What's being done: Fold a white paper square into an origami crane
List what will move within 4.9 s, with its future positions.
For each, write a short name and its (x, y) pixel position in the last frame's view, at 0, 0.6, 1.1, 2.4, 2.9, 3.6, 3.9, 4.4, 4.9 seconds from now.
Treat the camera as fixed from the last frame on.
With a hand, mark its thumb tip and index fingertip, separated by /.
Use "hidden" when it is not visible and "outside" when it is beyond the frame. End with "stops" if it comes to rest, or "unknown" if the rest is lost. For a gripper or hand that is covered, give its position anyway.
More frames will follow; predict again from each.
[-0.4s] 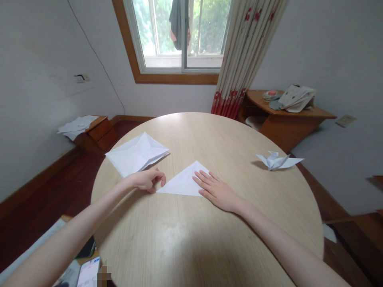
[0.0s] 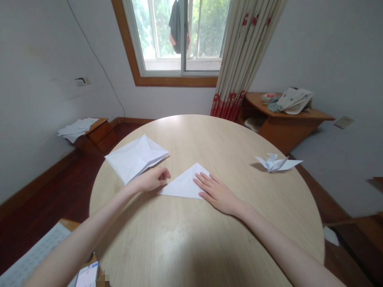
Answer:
white paper square: (196, 184) (196, 180) (199, 176) (202, 187) (206, 181) (207, 180) (206, 180) (206, 175) (204, 175)
left hand: (166, 183)/(169, 179) (183, 181)/(184, 171) (181, 177)/(184, 171) (180, 190)/(189, 192) (195, 205)/(194, 192) (197, 205)/(197, 198) (193, 198)/(195, 199) (196, 195)/(197, 195) (193, 187)/(188, 195)
right hand: (199, 194)/(192, 180) (199, 191)/(196, 172) (209, 183)/(214, 160) (206, 194)/(199, 184) (202, 200)/(201, 179) (209, 233)/(204, 185) (218, 235)/(202, 190) (217, 194)/(211, 193) (216, 173)/(226, 186)

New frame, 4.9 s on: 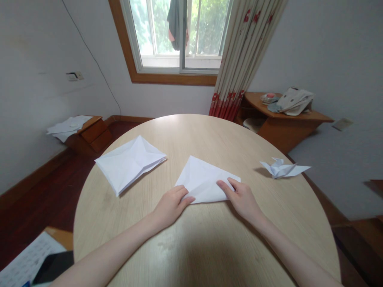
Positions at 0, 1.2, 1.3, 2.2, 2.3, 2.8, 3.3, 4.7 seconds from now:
white paper square: (205, 183) (205, 181) (204, 181) (208, 180) (208, 180) (213, 183) (214, 183) (224, 195)
left hand: (193, 196)/(188, 204) (189, 194)/(180, 198) (190, 195)/(181, 200) (192, 207)/(185, 207) (191, 208)/(185, 208) (191, 216)/(185, 215) (194, 210)/(187, 214) (196, 218)/(187, 219)
right hand: (219, 181)/(230, 194) (232, 176)/(227, 181) (228, 174)/(227, 180) (201, 199)/(199, 201) (199, 198)/(202, 203) (205, 201)/(209, 206) (205, 201)/(206, 205) (210, 211)/(212, 217)

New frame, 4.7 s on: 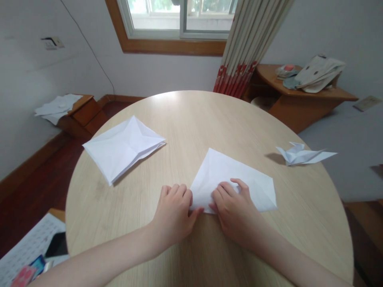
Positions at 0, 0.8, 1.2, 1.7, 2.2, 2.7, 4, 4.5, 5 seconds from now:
white paper square: (230, 184) (230, 183) (229, 183) (225, 181) (214, 173) (206, 169) (205, 169) (203, 169) (200, 169)
left hand: (199, 207)/(189, 208) (186, 204)/(183, 202) (178, 205)/(178, 202) (175, 197)/(187, 199) (199, 225)/(204, 212) (206, 237)/(210, 213) (208, 234)/(213, 214) (208, 233)/(211, 214) (209, 240)/(212, 214)
right hand: (214, 200)/(216, 206) (214, 199)/(216, 204) (214, 199)/(215, 203) (213, 197)/(215, 202) (212, 188)/(212, 190) (209, 183)/(215, 159) (217, 189)/(238, 150) (221, 187)/(235, 150) (221, 185)/(234, 150)

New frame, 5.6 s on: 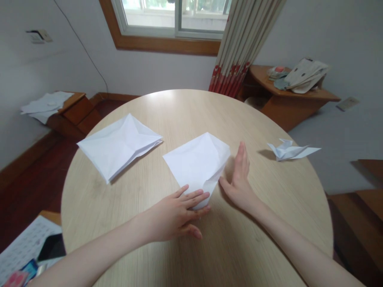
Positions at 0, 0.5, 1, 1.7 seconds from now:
left hand: (202, 238)/(211, 209) (200, 229)/(209, 186) (195, 216)/(202, 191) (195, 216)/(203, 191)
right hand: (223, 175)/(240, 145) (223, 182)/(203, 174) (222, 186)/(205, 178) (211, 189)/(203, 175)

